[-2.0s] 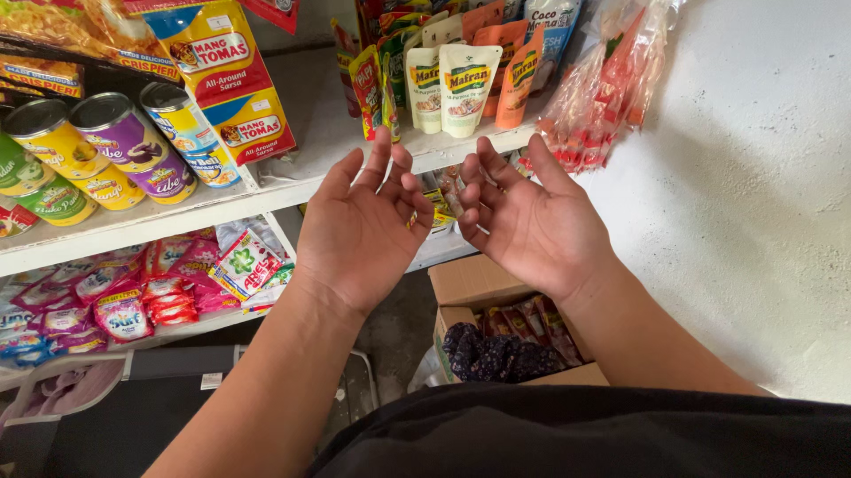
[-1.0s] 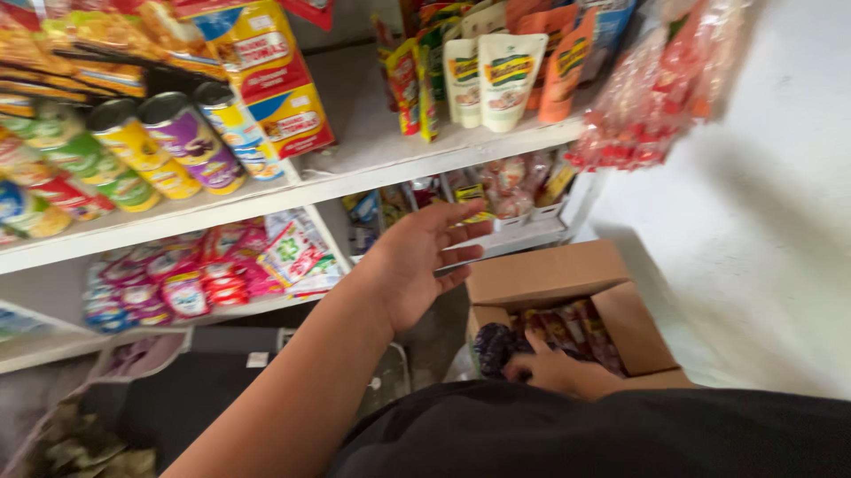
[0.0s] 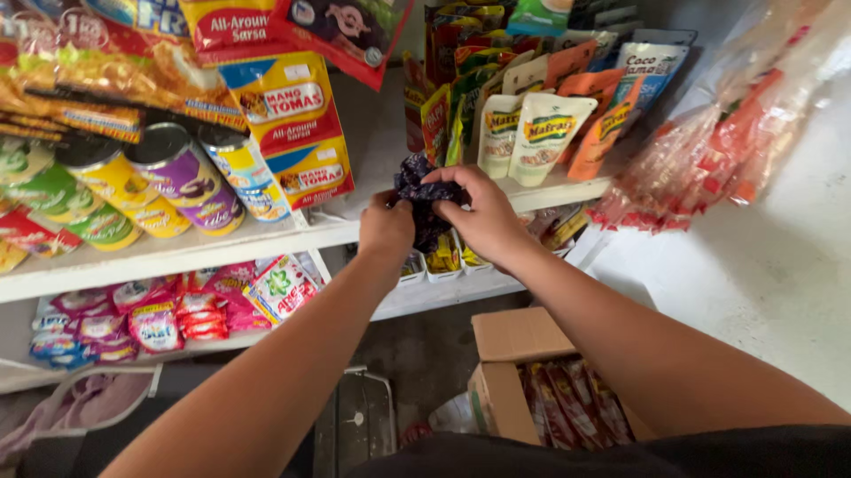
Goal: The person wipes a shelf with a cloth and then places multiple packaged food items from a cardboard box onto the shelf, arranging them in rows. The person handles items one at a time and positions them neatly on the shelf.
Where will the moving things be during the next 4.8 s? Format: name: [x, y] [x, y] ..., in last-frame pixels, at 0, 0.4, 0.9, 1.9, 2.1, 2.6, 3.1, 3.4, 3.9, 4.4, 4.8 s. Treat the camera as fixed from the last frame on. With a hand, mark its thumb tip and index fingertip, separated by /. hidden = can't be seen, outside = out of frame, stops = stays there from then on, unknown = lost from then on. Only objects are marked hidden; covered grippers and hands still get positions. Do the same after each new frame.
dark floral cloth: [425, 199] [395, 149] [391, 164] [406, 196] [403, 194] [362, 220] [394, 220] [377, 165] [507, 281] [487, 249] [510, 159]
red Mafran pouch: hidden hidden hidden hidden [350, 139] [342, 130] [351, 115] [346, 134] [359, 156] [332, 148] [332, 148]
yellow sauce pouch: [459, 130] [459, 130] [459, 130] [459, 130] [459, 130] [459, 130] [459, 130] [459, 130] [459, 130] [459, 130] [440, 138]
dark red sauce pouch: [415, 100] [415, 100] [415, 100] [415, 100] [415, 100] [415, 100] [415, 100] [415, 100] [415, 100] [415, 100] [419, 59]
left hand: [404, 201]/[399, 195] [383, 158]/[334, 133] [371, 166]/[319, 145] [321, 135]/[306, 76] [337, 116]/[316, 109] [323, 94]/[335, 128] [325, 102]/[313, 65] [316, 107]/[303, 87] [338, 127]/[339, 105] [391, 150]/[384, 105] [482, 119]/[460, 87]
right hand: [436, 205]/[428, 180] [408, 173]/[396, 135] [387, 224]/[374, 188] [376, 178]/[360, 159] [372, 171]/[361, 151] [360, 234]/[347, 230] [358, 202]/[349, 178] [388, 210]/[370, 189] [519, 247]/[519, 260] [513, 181]/[483, 196] [533, 143]/[505, 150]

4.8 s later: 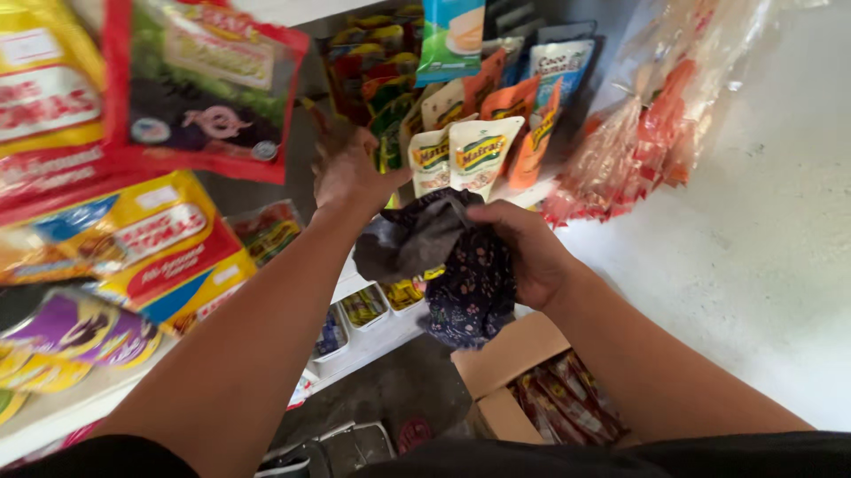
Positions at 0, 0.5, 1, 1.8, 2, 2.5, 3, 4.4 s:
dark floral cloth: [449, 263] [375, 224] [372, 244] [514, 256] [540, 208] [529, 206] [522, 227] [507, 180]
yellow sauce pouch: [359, 199] [339, 209] [328, 201] [310, 189] stops
dark red sauce pouch: [316, 117] [314, 138] [313, 155] [346, 119] stops
white Mafran pouch: [481, 157] [481, 157] [481, 157] hidden hidden hidden [472, 190] [413, 200]
white Mafran pouch: [429, 162] [429, 162] [429, 162] [429, 162] [429, 162] [429, 162] [429, 162] [357, 152]
orange Mafran pouch: [535, 143] [535, 143] [535, 143] [522, 143] [524, 155] [509, 174] [509, 160] [456, 173]
left hand: [405, 174]/[371, 143] [327, 193]/[320, 179] [307, 201]/[296, 176] [517, 145]/[500, 107] [517, 158]/[507, 119] [511, 110]/[508, 93] [496, 129]/[501, 112] [450, 163]/[461, 126]
right hand: [468, 207]/[439, 217] [375, 245]/[382, 215] [378, 261]/[374, 235] [532, 229]/[528, 219] [572, 191]/[568, 182] [534, 172]/[544, 160] [526, 196]/[525, 176] [521, 165]/[522, 160]

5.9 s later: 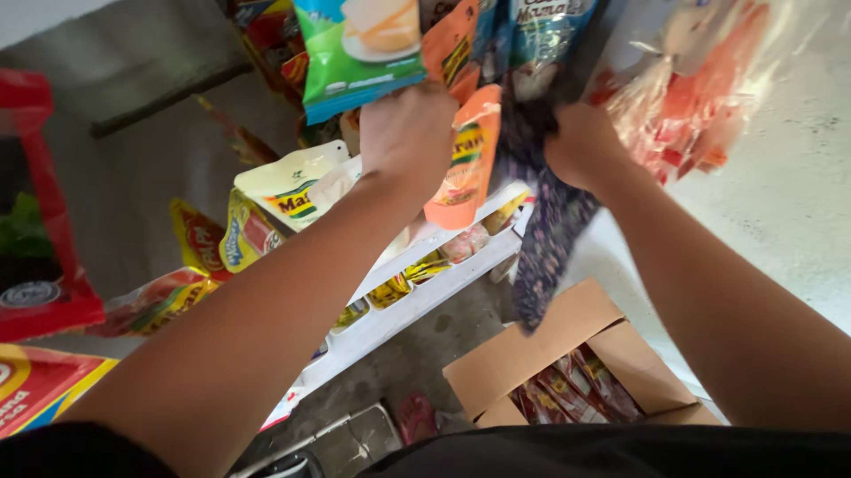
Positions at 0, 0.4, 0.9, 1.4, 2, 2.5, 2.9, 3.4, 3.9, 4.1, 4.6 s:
dark floral cloth: [548, 206] [518, 173] [532, 170] [525, 152] [536, 180] [539, 166] [533, 187] [537, 194] [548, 277] [564, 312] [590, 163]
orange Mafran pouch: [465, 157] [465, 139] [471, 161] [480, 168] stops
orange Mafran pouch: hidden [471, 73] [488, 79] [475, 108] stops
Coco Mama pouch: [545, 40] [545, 40] [545, 40] [547, 10] outside outside outside outside [569, 71] [591, 94] [683, 21]
left hand: [440, 133]/[432, 117] [433, 71]/[427, 82] [496, 144]/[498, 93] [512, 34]/outside [514, 28]/[478, 20] [500, 24]/[479, 6] outside [519, 20]/outside [543, 40]/[540, 29] [552, 60]/[552, 37] outside
right hand: [551, 140]/[553, 133] [532, 153]/[526, 134] [541, 130]/[556, 116] [532, 124]/[555, 116] [535, 117]/[534, 114] [544, 104]/[538, 96] [537, 127]/[532, 124] [497, 139]/[488, 105] [584, 255]/[547, 233] [608, 287]/[560, 259] [619, 78]/[587, 81]

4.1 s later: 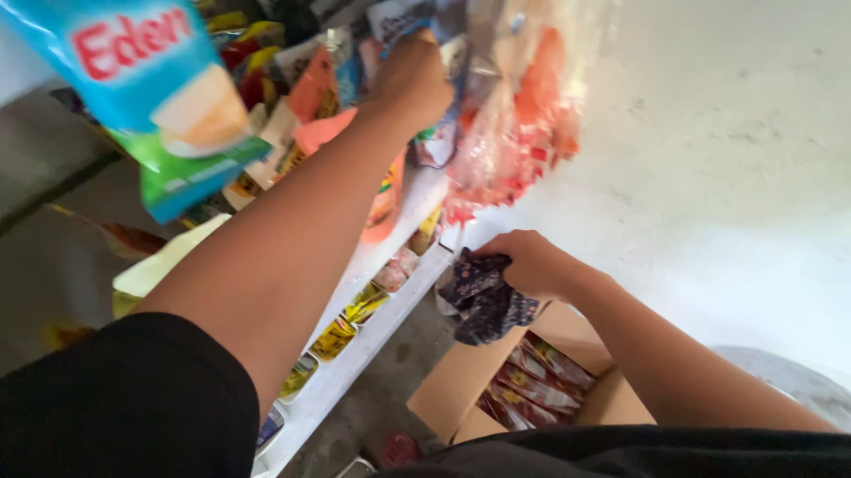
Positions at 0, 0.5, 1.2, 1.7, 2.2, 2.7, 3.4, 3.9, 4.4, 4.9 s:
dark floral cloth: [487, 297] [470, 165] [473, 138] [470, 144] [479, 161] [476, 175] [475, 182] [473, 181] [458, 200] [472, 215]
orange Mafran pouch: [314, 88] [314, 88] [314, 88] [314, 88] hidden hidden hidden [333, 91] [339, 93] [311, 90]
Coco Mama pouch: [440, 113] [402, 81] stops
Coco Mama pouch: [406, 24] [417, 3] [410, 21] [401, 52] stops
left hand: [434, 81]/[430, 62] [412, 29]/[415, 31] [382, 38]/[366, 4] [386, 43]/[382, 33] [371, 24]/[353, 17] [344, 32]/[320, 12] [353, 2]/outside [342, 44]/[296, 35] [366, 63]/[357, 47] [350, 75]/[338, 68]
right hand: [518, 268]/[476, 251] [473, 94]/[453, 98] [469, 89]/[440, 55] [461, 96]/[442, 71] [466, 113]/[453, 88] [454, 130]/[445, 111] [452, 135]/[444, 118] [456, 139]/[449, 125] [443, 164]/[436, 146] [447, 131]/[459, 159]

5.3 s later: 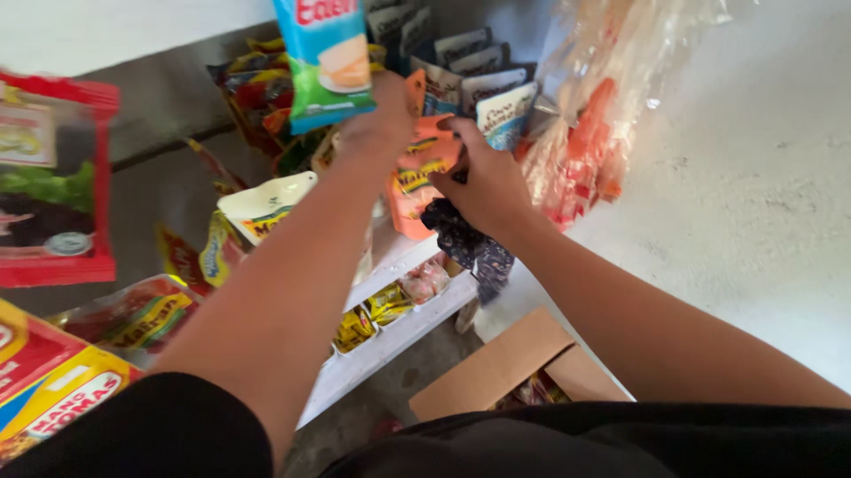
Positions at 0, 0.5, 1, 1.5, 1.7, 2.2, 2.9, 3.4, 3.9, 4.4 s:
dark floral cloth: [472, 246] [485, 221] [497, 212] [501, 220] [504, 225] [499, 236] [503, 234] [413, 284] [444, 239] [449, 244]
white Mafran pouch: [374, 241] [374, 241] [374, 241] [374, 241] [374, 241] [374, 241] [374, 241] [343, 245] [375, 207] [388, 202]
orange Mafran pouch: [420, 189] [429, 183] [449, 176] [458, 181] [458, 182] [469, 178] [478, 170] [458, 191] stops
orange Mafran pouch: [425, 143] [406, 154] [421, 153] [425, 146] stops
orange Mafran pouch: [414, 93] [421, 90] [429, 88] [427, 107] [409, 106] stops
white Mafran pouch: hidden hidden hidden [376, 167] [376, 167] [376, 167] [384, 149] [367, 158] [330, 165] [309, 205]
left hand: [407, 112]/[406, 105] [407, 103]/[418, 104] [421, 127]/[413, 87] [436, 79]/[397, 88] [387, 68]/[359, 74] [361, 71]/[351, 70] [343, 90]/[345, 76] [351, 130]/[348, 109] [348, 148]/[344, 141] [315, 116]/[303, 86]
right hand: [433, 182]/[444, 130] [439, 154]/[453, 143] [462, 141]/[471, 134] [465, 159]/[469, 133] [467, 167]/[471, 119] [462, 184]/[462, 140] [477, 173]/[485, 127] [360, 215]/[367, 191] [394, 170]/[405, 156] [402, 170]/[405, 123]

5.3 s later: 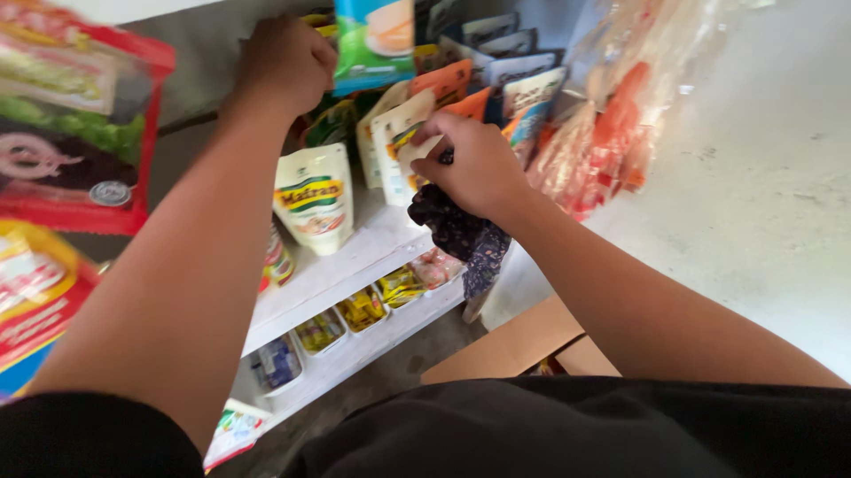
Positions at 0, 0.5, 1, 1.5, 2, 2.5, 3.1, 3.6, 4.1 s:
dark floral cloth: [465, 236] [425, 307] [472, 334] [466, 333] [462, 331] [462, 330] [465, 327] [443, 316] [440, 329]
dark red sauce pouch: [263, 135] [263, 135] [263, 135] [263, 135] [263, 135] [263, 135] [263, 135] [263, 135] [237, 111]
white Mafran pouch: [419, 162] [447, 184] stops
white Mafran pouch: [314, 199] [333, 215] [381, 192] [388, 199] [393, 182] stops
green sauce pouch: [330, 126] [330, 126] hidden hidden hidden [349, 177] [356, 147] stops
left hand: [328, 74]/[334, 64] [335, 172]/[339, 159] [380, 150]/[385, 137] [398, 151]/[398, 133] [399, 131]/[401, 115] [366, 105]/[363, 97] [337, 105]/[347, 100] [331, 123]/[338, 96] [286, 140]/[255, 112]
right hand: [415, 169]/[417, 145] [377, 252]/[386, 245] [414, 281]/[422, 275] [410, 281]/[415, 274] [408, 286]/[412, 281] [408, 282]/[413, 278] [408, 280]/[411, 277] [388, 267]/[395, 260] [382, 279]/[389, 270]

